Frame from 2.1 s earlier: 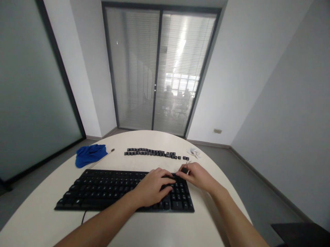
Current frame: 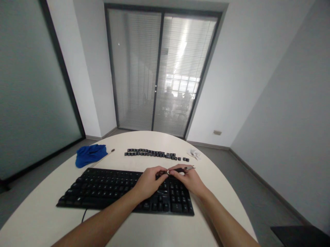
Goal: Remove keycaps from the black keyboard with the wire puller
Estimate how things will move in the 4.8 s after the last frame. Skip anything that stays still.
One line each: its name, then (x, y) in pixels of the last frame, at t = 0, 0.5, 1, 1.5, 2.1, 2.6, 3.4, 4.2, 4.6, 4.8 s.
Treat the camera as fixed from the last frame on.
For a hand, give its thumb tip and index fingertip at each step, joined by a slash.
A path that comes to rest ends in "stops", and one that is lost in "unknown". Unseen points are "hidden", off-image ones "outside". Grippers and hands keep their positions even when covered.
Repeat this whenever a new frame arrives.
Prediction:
wire keycap puller: (180, 169) (182, 168) (181, 167) (179, 165) (179, 166) (178, 168) (181, 166) (180, 173) (198, 162) (204, 162)
black keycap: (168, 172) (168, 171) (167, 171) (166, 171) (166, 170) (165, 169) (165, 168) (166, 170) (187, 156) (194, 159)
left hand: (168, 175)/(170, 173) (166, 173)/(167, 170) (167, 174)/(167, 171) (168, 176)/(166, 169) (167, 175)/(164, 169) (168, 174)/(164, 169) (167, 171)/(165, 169) (167, 172)/(166, 170) stops
right hand: (171, 171)/(169, 171) (173, 168)/(169, 169) (171, 170)/(170, 169) (169, 168)/(169, 167) (169, 168)/(168, 169) (169, 167)/(169, 168) (172, 163)/(170, 166) (169, 174)/(166, 168) (188, 159)/(187, 156) (195, 160)/(196, 158)

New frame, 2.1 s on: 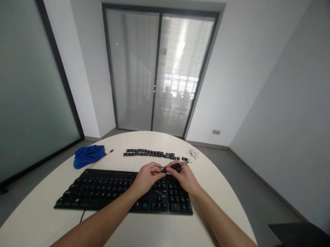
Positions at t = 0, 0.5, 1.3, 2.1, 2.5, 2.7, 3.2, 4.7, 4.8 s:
wire keycap puller: (177, 166) (176, 168) (179, 166) (178, 173) (196, 162) (202, 162) (197, 162) (188, 165) (188, 165)
black keycap: (164, 170) (163, 169) (163, 168) (164, 170) (185, 156) (192, 159) (189, 160) hidden hidden
left hand: (165, 175)/(162, 170) (166, 174)/(162, 169) (166, 171)/(164, 169) (165, 172)/(164, 170) (164, 172)/(164, 171) (164, 172)/(164, 172) (165, 173)/(164, 173) (171, 195)/(177, 187) (171, 195)/(176, 187)
right hand: (167, 168)/(167, 169) (167, 167)/(167, 168) (170, 163)/(168, 166) (167, 174)/(164, 168) (186, 159)/(185, 156) (193, 159)/(194, 158) (192, 162)/(192, 159) (184, 159)/(181, 164) (181, 161)/(181, 168)

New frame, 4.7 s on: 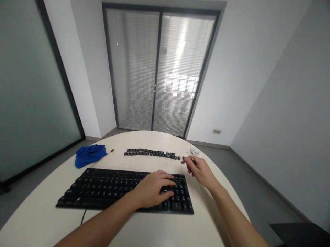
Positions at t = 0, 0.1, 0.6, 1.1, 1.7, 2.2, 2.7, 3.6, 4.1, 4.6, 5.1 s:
wire keycap puller: (190, 164) (189, 164) (187, 168) (186, 170) (186, 170) (187, 169) (189, 169) (189, 166) (180, 167) (178, 167) (176, 168)
right hand: (185, 158)/(183, 163) (182, 160)/(182, 168) (183, 160)/(182, 172) (182, 162)/(182, 178) (182, 163)/(182, 178) (178, 165)/(180, 180) (180, 173)/(182, 177) (181, 168)/(183, 175) (169, 168)/(169, 171) (168, 166)/(165, 167) (165, 167)/(163, 169)

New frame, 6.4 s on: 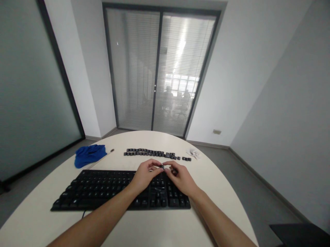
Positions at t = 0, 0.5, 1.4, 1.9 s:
wire keycap puller: (174, 172) (189, 163) (198, 161) (189, 163)
black keycap: (162, 166) (177, 158) (192, 160) hidden
right hand: (166, 169)/(163, 164) (180, 161)/(178, 157) (195, 162)/(195, 158) (182, 162)/(181, 162)

